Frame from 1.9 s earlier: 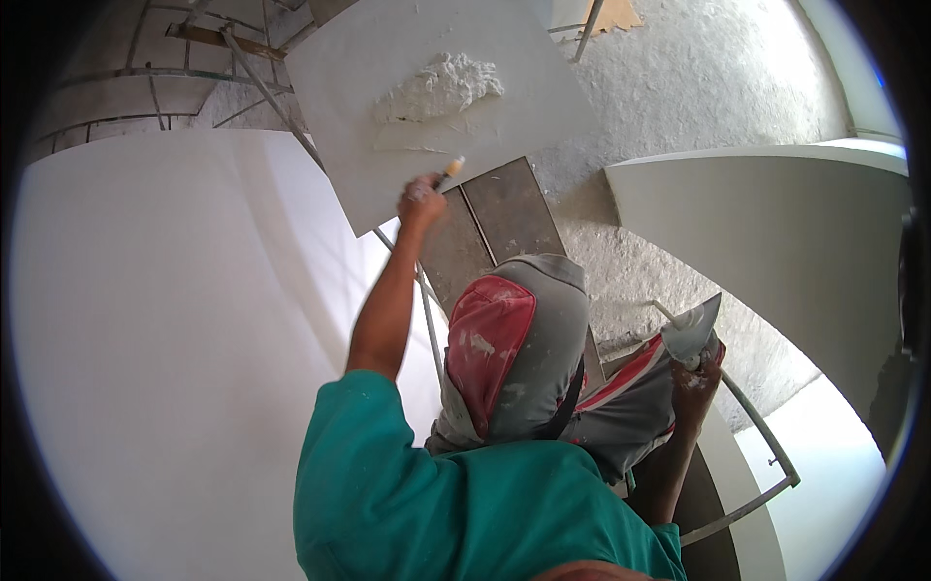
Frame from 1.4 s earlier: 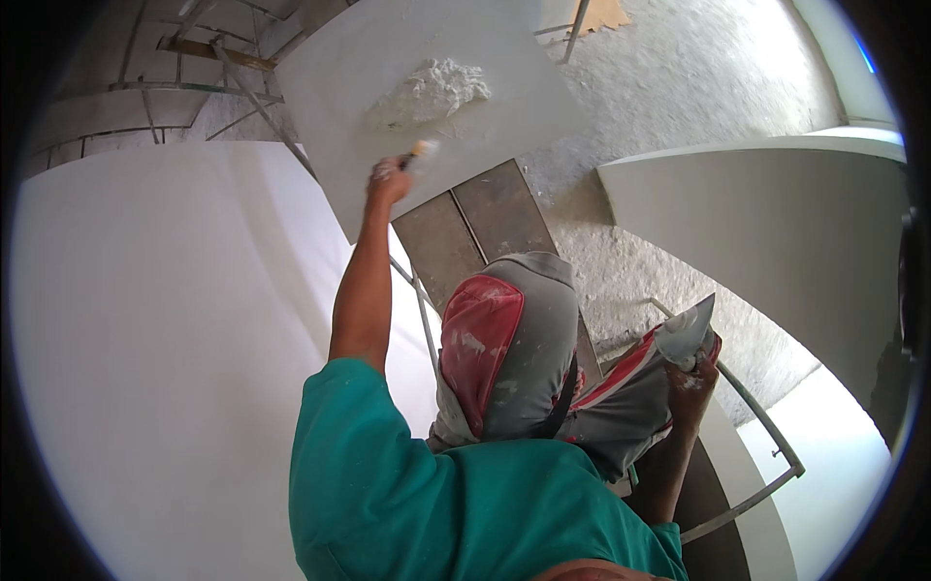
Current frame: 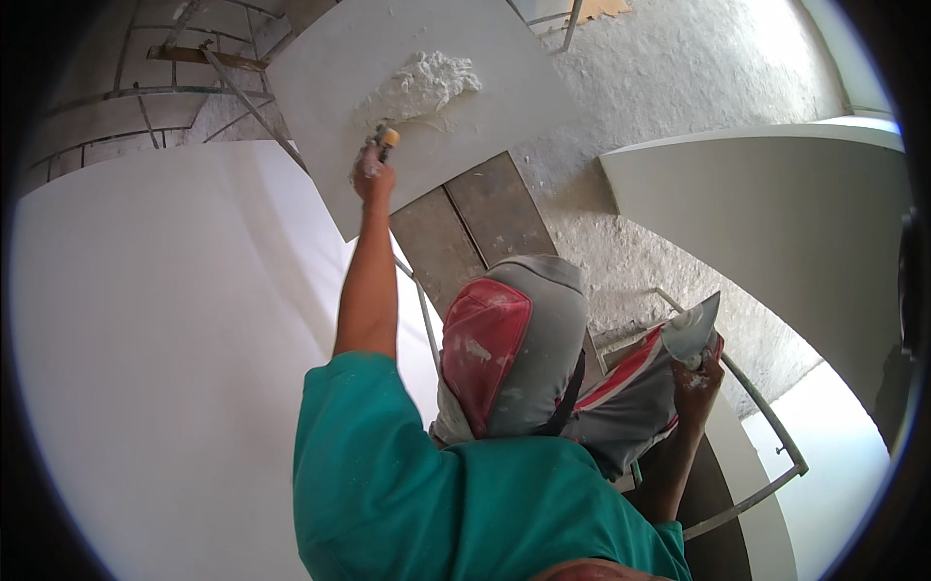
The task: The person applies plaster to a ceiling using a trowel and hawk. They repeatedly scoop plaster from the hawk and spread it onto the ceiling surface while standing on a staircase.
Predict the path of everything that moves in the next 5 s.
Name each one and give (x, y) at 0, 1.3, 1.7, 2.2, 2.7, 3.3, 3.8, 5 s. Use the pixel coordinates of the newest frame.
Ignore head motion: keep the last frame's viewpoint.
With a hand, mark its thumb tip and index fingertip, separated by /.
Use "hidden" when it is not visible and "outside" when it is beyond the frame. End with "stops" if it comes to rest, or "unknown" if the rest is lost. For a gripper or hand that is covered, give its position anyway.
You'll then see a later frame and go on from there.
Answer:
wide plastering blade with orange and black grip: (381, 144) (426, 165) (467, 127) hidden hidden (700, 497) hidden hidden
small metal putty knife: (691, 333) (672, 285) (636, 224) hidden hidden hidden hidden outside
left hand: (386, 164)/(382, 148) (418, 184)/(422, 169) (448, 223)/(417, 125) unknown
right hand: (674, 360)/(687, 344) (664, 321)/(678, 304) (647, 294)/(651, 266) unknown

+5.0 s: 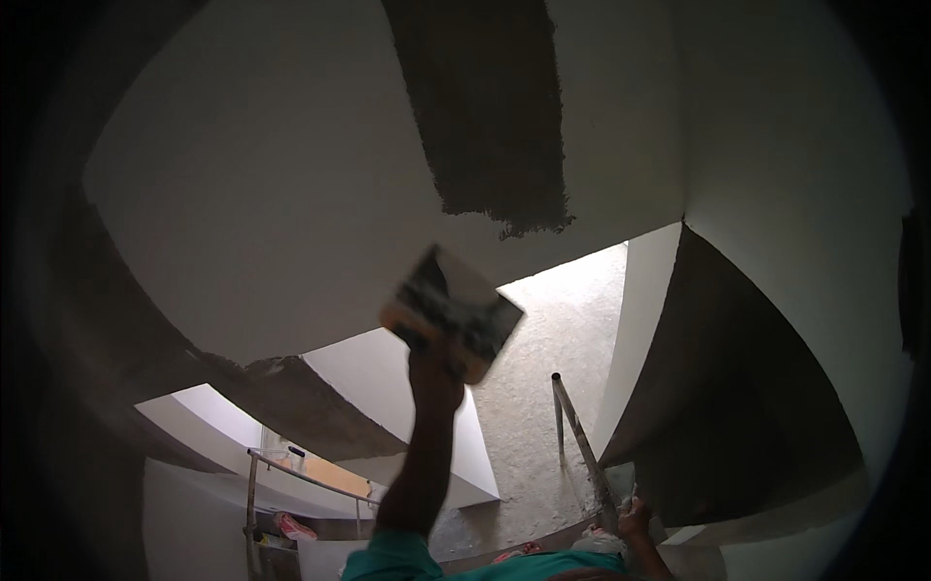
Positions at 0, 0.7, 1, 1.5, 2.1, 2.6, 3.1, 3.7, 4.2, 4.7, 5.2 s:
wide plastering blade with orange and black grip: (452, 312) (438, 25) (445, 60) (455, 122) (467, 195) (458, 141) (468, 200) (476, 255) (410, 85) (409, 82) (420, 137)
small metal putty knife: (621, 485) (648, 456) (651, 446) (649, 452) (660, 452) (660, 453) (659, 457) (663, 449) (654, 445) (661, 443) (655, 448)
left hand: (438, 337)/(432, 323) (429, 45)/(437, 11) outside outside (460, 235)/(480, 182) (437, 176)/(461, 126) outside (470, 281)/(489, 241) (393, 122)/(418, 69) (394, 105)/(416, 59) outside
right hand: (622, 503)/(628, 494) (649, 477)/(657, 467) (646, 471)/(650, 466) (654, 474)/(655, 471) (665, 475)/(669, 467) (661, 475)/(669, 471) (660, 478)/(669, 479) (665, 469)/(674, 468) stops

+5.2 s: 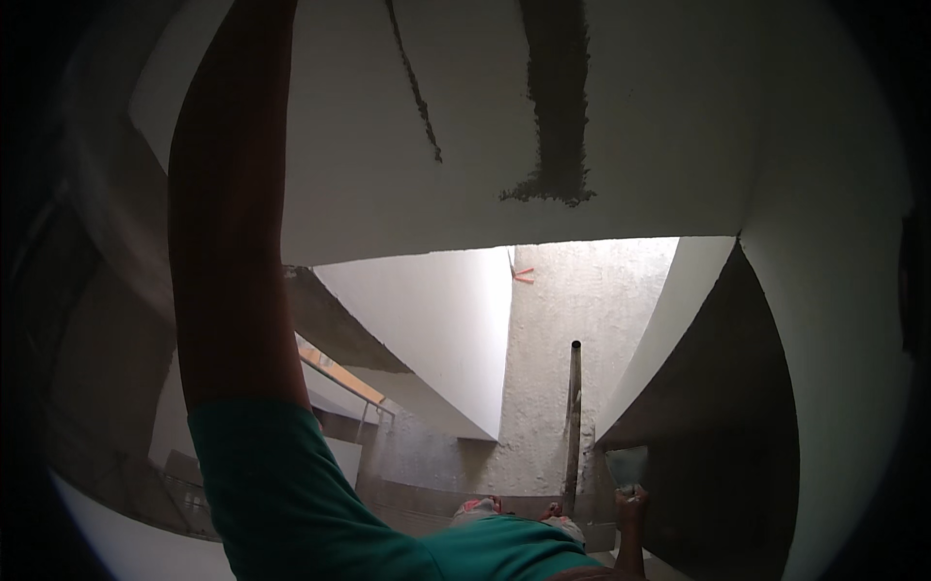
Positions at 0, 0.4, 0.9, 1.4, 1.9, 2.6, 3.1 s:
wide plastering blade with orange and black grip: (434, 77) (444, 121) (419, 17) (443, 148) (459, 239) (467, 178) (475, 123)
small metal putty knife: (628, 468) (636, 472) (633, 471) (625, 485) (641, 490) (626, 480) (630, 486)
left hand: outside (426, 152)/(447, 106) (391, 52)/outside outside (454, 256)/(470, 224) outside (444, 141)/(473, 90)
right hand: (620, 493)/(628, 498) (627, 497)/(635, 500) (621, 496)/(630, 497) (615, 510)/(623, 512) (633, 514)/(642, 515) (616, 507)/(624, 509) (622, 510)/(629, 512)

